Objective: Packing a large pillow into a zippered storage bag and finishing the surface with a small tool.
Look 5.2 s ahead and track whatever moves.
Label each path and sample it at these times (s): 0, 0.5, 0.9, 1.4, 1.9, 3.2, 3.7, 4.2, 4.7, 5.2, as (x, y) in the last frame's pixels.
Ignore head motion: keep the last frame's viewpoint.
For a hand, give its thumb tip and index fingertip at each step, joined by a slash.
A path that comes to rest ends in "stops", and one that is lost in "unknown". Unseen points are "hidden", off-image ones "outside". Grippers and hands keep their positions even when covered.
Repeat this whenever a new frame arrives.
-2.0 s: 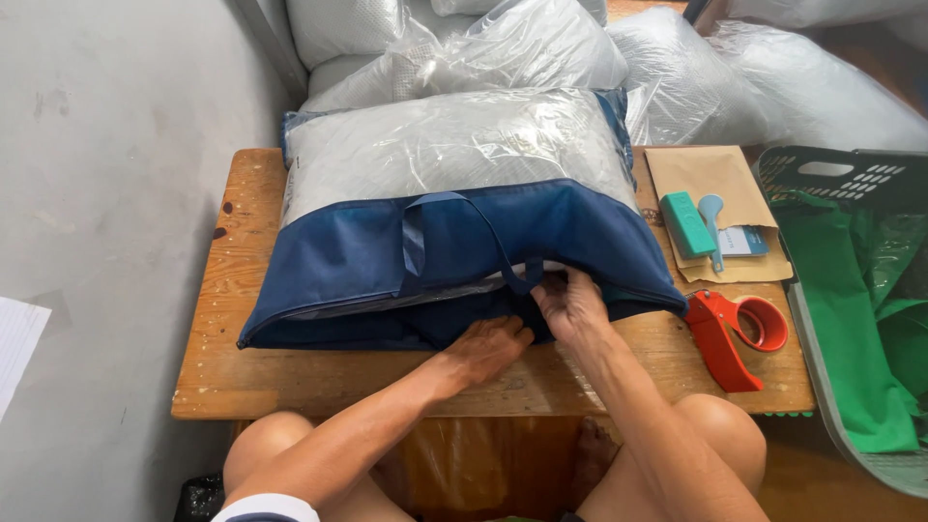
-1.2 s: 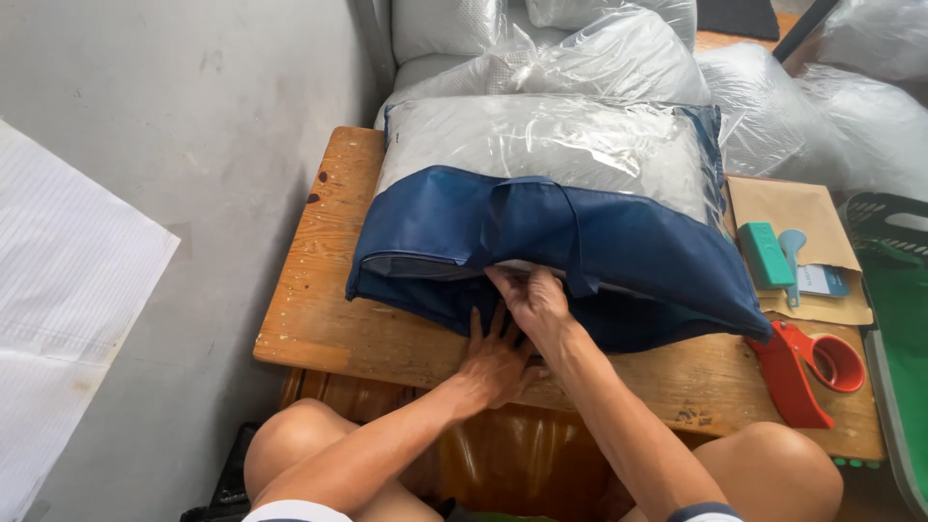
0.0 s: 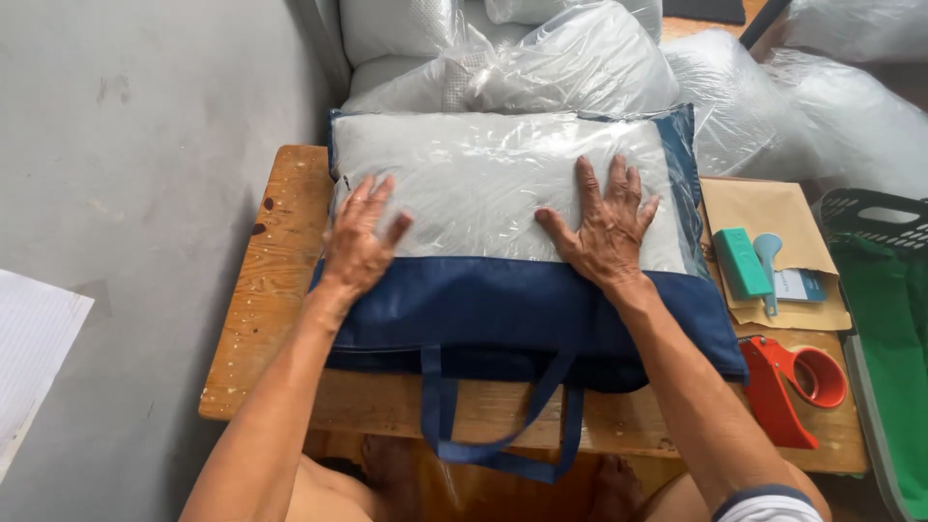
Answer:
white pillow in navy and clear zippered storage bag: (515, 244) (508, 271) (510, 275) (517, 274) (512, 279) (510, 265) (514, 270) (520, 271) (520, 274) (519, 280)
left hand: (411, 218)/(389, 176) (374, 263)/(355, 253) (450, 167)/(420, 109) (497, 231)/(472, 174) (495, 245)/(467, 176) (520, 238)/(494, 173) (482, 243)/(442, 179) (479, 249)/(439, 177) (468, 216)/(439, 163) (507, 236)/(491, 171)
right hand: (541, 215)/(584, 159) (662, 242)/(675, 234) (580, 191)/(618, 137) (515, 230)/(550, 177) (510, 243)/(547, 181) (563, 212)/(598, 167) (556, 209)/(592, 167) (487, 255)/(507, 191) (531, 224)/(562, 172) (533, 229)/(565, 175)

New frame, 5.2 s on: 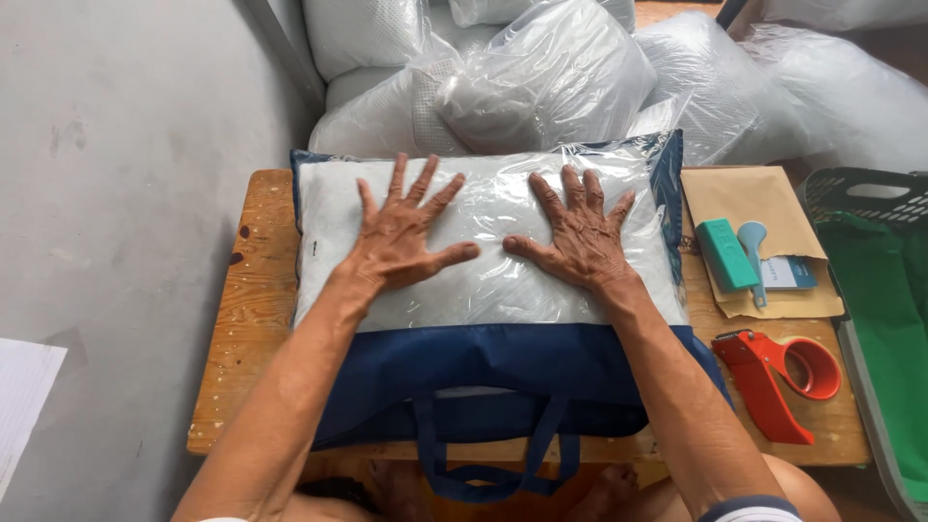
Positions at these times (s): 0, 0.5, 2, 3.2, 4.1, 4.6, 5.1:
left hand: (476, 249)/(457, 181) (490, 268)/(476, 201) (458, 321)/(422, 229) (487, 268)/(467, 207) (417, 217)/(383, 176) (417, 203)/(378, 165) (474, 274)/(440, 198)
right hand: (504, 238)/(534, 177) (472, 235)/(511, 172) (521, 271)/(571, 186) (472, 253)/(503, 192) (519, 223)/(559, 171) (514, 209)/(554, 164) (509, 247)/(551, 179)

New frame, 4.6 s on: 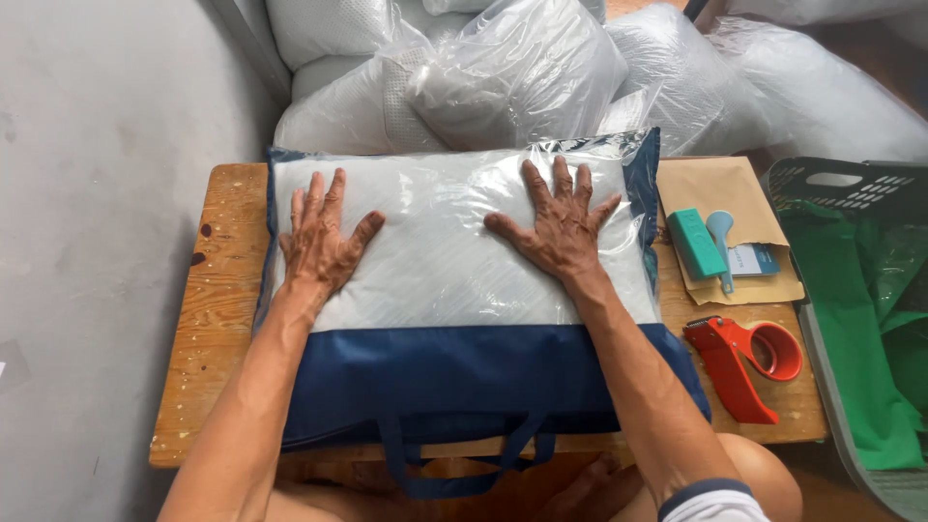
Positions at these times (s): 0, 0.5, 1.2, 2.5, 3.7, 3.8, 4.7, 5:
white and teal printed QOZY card: (751, 260) (751, 260) (751, 260) (751, 260) (755, 261) (756, 261) (894, 258) (672, 218)
left hand: (383, 208)/(342, 169) (444, 279)/(407, 202) (446, 281)/(403, 198) (376, 321)/(303, 249) (469, 304)/(399, 233) (475, 304)/(407, 232) (591, 322)/(551, 257) (646, 321)/(616, 288)
right hand: (484, 212)/(524, 165) (479, 251)/(520, 180) (517, 277)/(557, 201) (560, 320)/(591, 235) (770, 263)/(782, 269) (778, 261)/(785, 270) outside (788, 268)/(800, 265)

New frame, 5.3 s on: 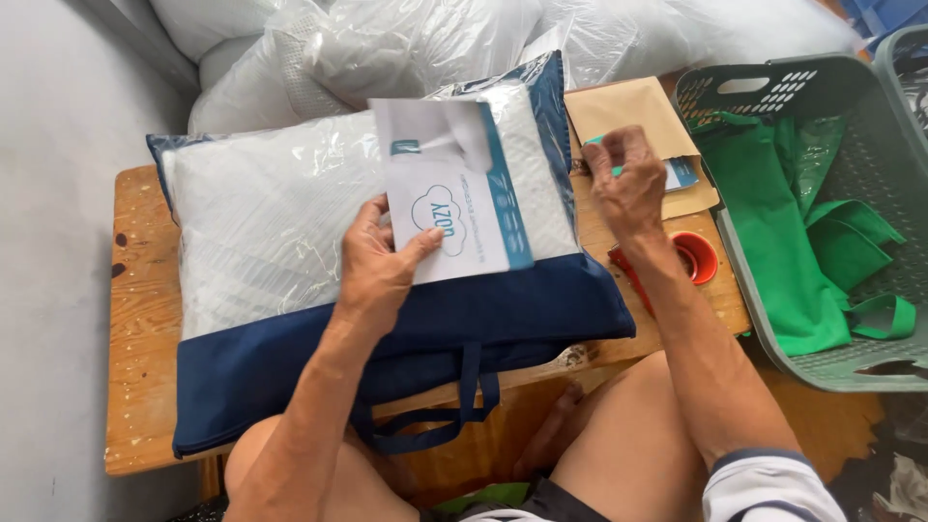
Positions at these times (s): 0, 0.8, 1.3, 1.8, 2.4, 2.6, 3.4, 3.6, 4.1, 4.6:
white and teal printed QOZY card: (452, 188) (401, 237) (404, 240) (405, 234) (394, 225) (345, 173) (395, 215) (387, 214) (413, 215) (409, 214)
teal rectangular block eraser: (605, 154) (427, 185) (462, 122) (506, 154) (553, 153) (530, 196) (489, 192) (481, 142) (483, 134) (466, 182)
left hand: (443, 232)/(413, 206) (381, 244)/(364, 222) (382, 250)/(365, 231) (379, 246)/(365, 228) (368, 239)/(350, 223) (348, 206)/(325, 205) (349, 229)/(309, 191) (375, 239)/(354, 202) (388, 244)/(360, 241) (384, 241)/(356, 240)
right hand: (590, 150)/(602, 148) (437, 208)/(416, 167) (459, 145)/(450, 102) (487, 188)/(481, 143) (542, 165)/(568, 140) (517, 205)/(513, 190) (482, 209)/(480, 178) (461, 175)/(472, 127) (480, 155)/(472, 118) (455, 202)/(438, 160)

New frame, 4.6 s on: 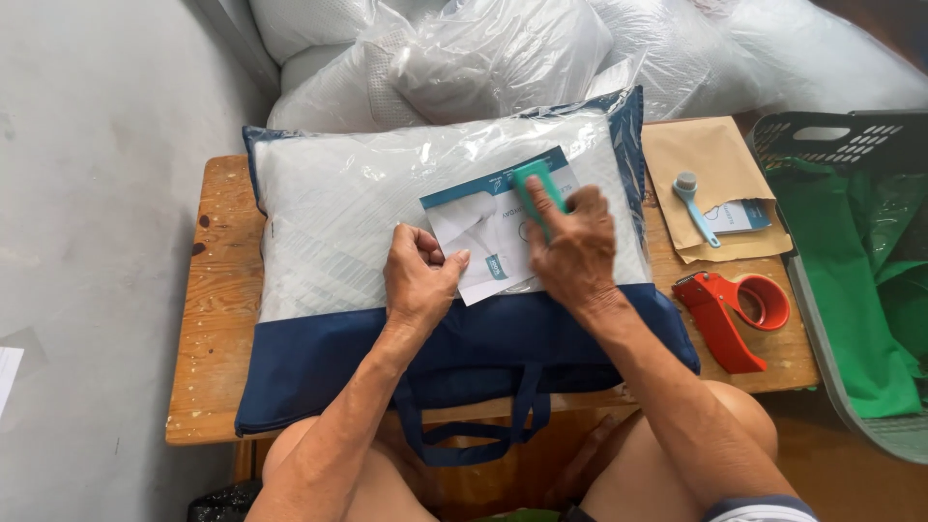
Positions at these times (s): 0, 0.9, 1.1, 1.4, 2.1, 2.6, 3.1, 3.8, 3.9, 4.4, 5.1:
white and teal printed QOZY card: (505, 225) (508, 210) (484, 136) (530, 220) (520, 231) (522, 244) (509, 222) (509, 223) (512, 232) (530, 228) (520, 233)
teal rectangular block eraser: (541, 199) (652, 191) (763, 163) (586, 214) (583, 153) (608, 196) (573, 255) (551, 256) (564, 240) (520, 183) (609, 203)
left hand: (463, 249)/(435, 244) (464, 230)/(426, 207) (465, 240)/(475, 229) (485, 264)/(489, 267) (473, 265)/(471, 279) (480, 282)/(475, 282) (512, 251)/(476, 228) (516, 249)/(484, 216) (514, 263)/(489, 225) (537, 292)/(501, 239) (546, 329)/(500, 245)
right hand: (534, 218)/(525, 175) (647, 200)/(667, 165) (745, 175)/(804, 133) (565, 241)/(599, 192) (573, 180)/(581, 129) (592, 217)/(597, 172) (571, 251)/(577, 232) (548, 259)/(556, 236) (560, 243)/(572, 215) (518, 205)/(507, 171) (591, 218)/(599, 175)

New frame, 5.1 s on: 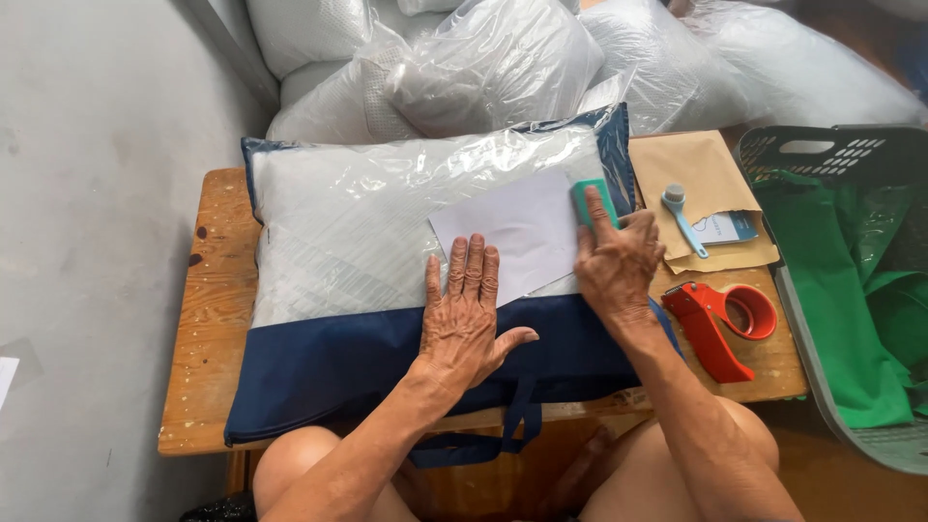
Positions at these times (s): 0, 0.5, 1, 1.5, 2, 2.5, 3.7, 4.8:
white and teal printed QOZY card: (510, 239) (509, 240) (553, 223) (494, 268) (496, 254) (496, 252) (510, 280) (581, 457)
teal rectangular block eraser: (596, 210) (595, 215) (759, 170) (516, 185) (524, 230) (519, 270) (708, 210) (708, 210)
left hand: (536, 333)/(491, 251) (526, 332)/(490, 253) (475, 259)/(472, 269) (451, 270)/(448, 286) (446, 261)/(444, 280) (445, 261)/(442, 277) (454, 284)/(455, 290) (540, 472)/(523, 459)
right hand: (580, 225)/(586, 183) (588, 237)/(591, 200) (712, 199)/(782, 154) (515, 201)/(505, 170) (519, 256)/(508, 216) (521, 293)/(508, 256) (617, 266)/(635, 240) (590, 501)/(582, 447)

